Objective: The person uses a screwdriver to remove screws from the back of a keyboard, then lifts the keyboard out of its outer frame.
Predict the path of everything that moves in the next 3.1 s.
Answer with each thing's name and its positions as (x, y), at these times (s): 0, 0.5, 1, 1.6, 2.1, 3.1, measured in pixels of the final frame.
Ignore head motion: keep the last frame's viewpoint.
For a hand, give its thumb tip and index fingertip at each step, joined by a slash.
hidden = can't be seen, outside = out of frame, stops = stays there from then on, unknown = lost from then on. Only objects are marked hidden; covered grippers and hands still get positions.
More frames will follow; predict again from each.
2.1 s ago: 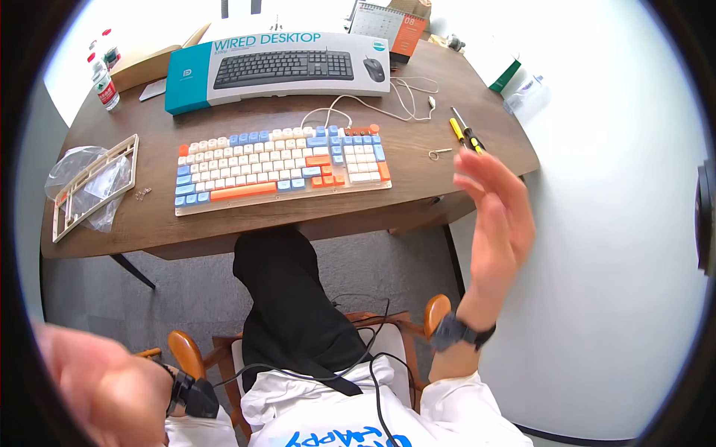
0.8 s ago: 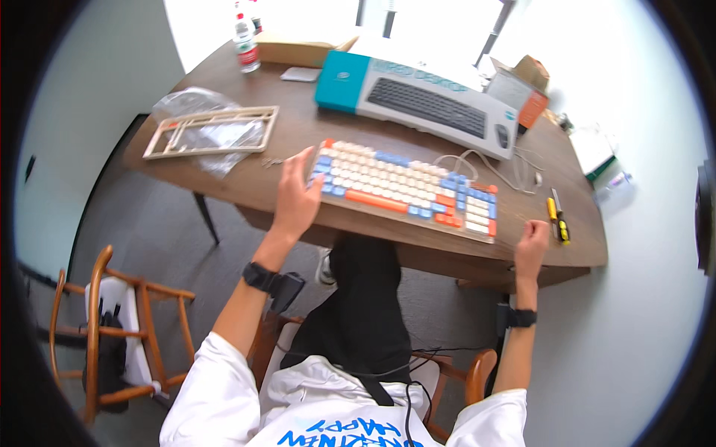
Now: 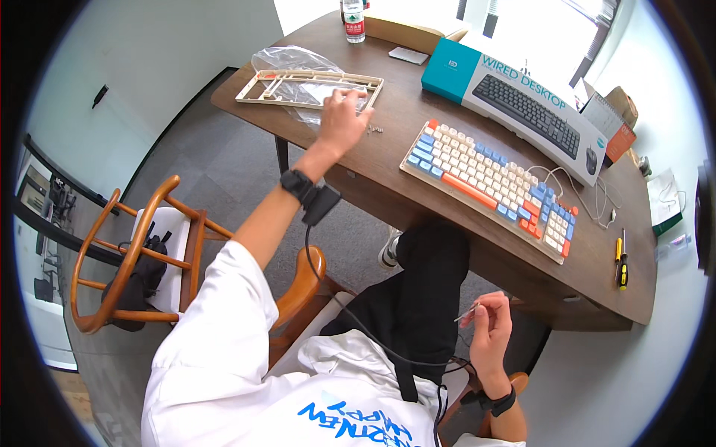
beige keyboard outer frame: (311, 89) (311, 90) (306, 57) (309, 54) (318, 65) (297, 87)
left hand: (373, 110)/(367, 96) (336, 105)/(342, 104) (307, 69)/(307, 64) (289, 82)/(291, 78) (291, 85)/(295, 83) (306, 111)/(310, 106)

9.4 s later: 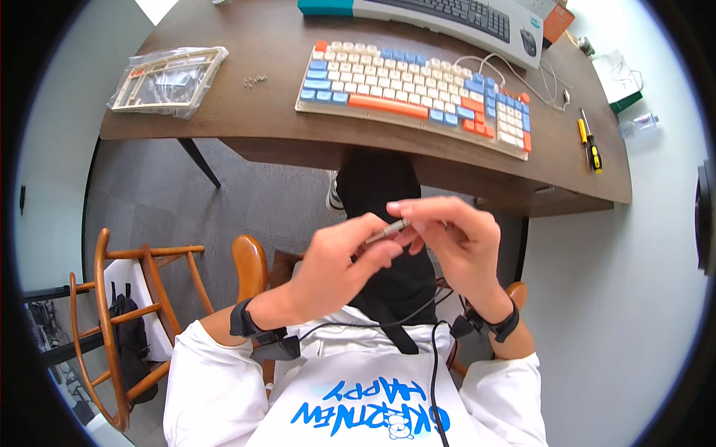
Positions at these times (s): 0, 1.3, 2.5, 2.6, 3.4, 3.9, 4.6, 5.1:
small metal keyring screwdriver: (396, 227) (398, 258) (408, 257) (410, 257) (412, 252) stops
small metal screwdriver cap: (378, 237) (386, 259) (386, 252) (385, 251) hidden hidden hidden hidden
left hand: (394, 246)/(392, 236) (396, 266)/(384, 260) (388, 251)/(381, 248) (386, 248)/(384, 243) (226, 91)/(227, 92) (220, 94)/(222, 78) (245, 87)/(246, 63) (253, 80)/(257, 62)
right hand: (419, 220)/(405, 209) (403, 254)/(408, 264) (412, 256)/(417, 261) (414, 256)/(418, 261) (417, 246)/(419, 259) (422, 243)/(421, 257) stops

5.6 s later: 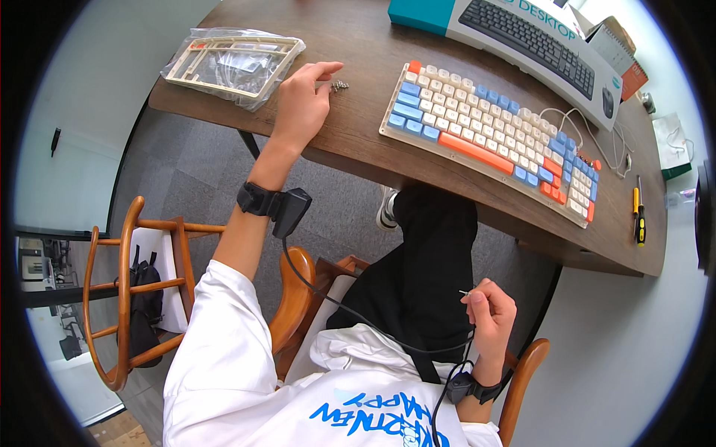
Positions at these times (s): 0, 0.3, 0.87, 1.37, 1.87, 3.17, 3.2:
left hand: (327, 81)/(337, 61) (330, 86)/(337, 66) (347, 85)/(349, 70) (344, 83)/(343, 80) (341, 89)/(342, 77) (346, 101)/(352, 80) (358, 108)/(364, 84)

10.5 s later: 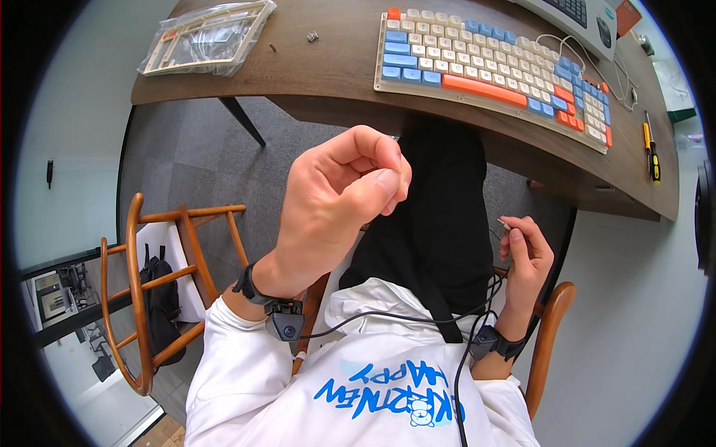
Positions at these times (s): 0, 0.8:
left hand: (394, 169)/(392, 167) (368, 144)/(363, 160)

